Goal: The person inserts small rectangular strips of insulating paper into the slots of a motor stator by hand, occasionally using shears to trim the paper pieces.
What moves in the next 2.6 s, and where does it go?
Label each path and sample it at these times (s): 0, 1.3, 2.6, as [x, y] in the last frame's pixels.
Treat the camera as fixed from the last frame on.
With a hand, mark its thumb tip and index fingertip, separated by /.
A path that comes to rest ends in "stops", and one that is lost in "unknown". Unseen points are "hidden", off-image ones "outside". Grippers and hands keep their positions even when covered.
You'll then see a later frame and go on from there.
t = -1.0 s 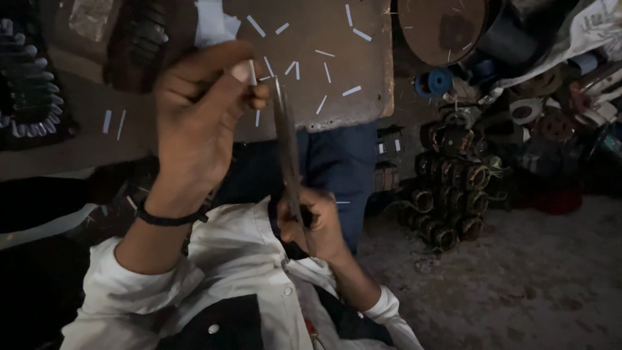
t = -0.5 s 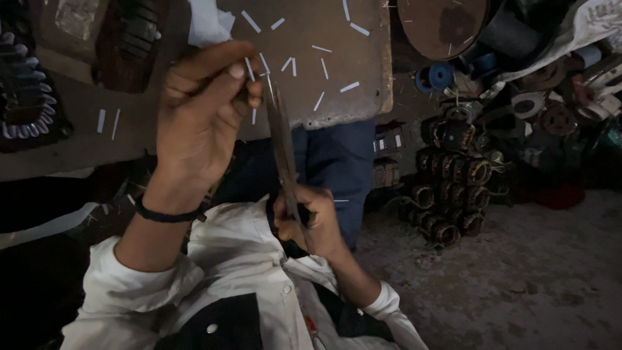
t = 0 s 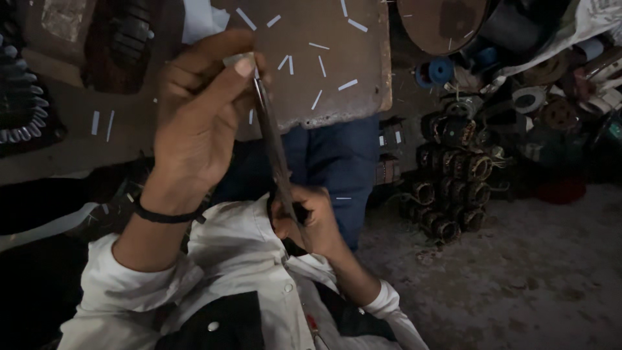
large metal shears: [279, 165] [295, 160] [280, 163]
small piece of white insulating paper: [240, 61] [226, 76] [243, 73]
left hand: [243, 69]/[250, 48] [219, 66]/[224, 56] [247, 82]/[253, 59]
right hand: [269, 222]/[279, 216] [280, 209]/[287, 209] [268, 225]/[279, 215]

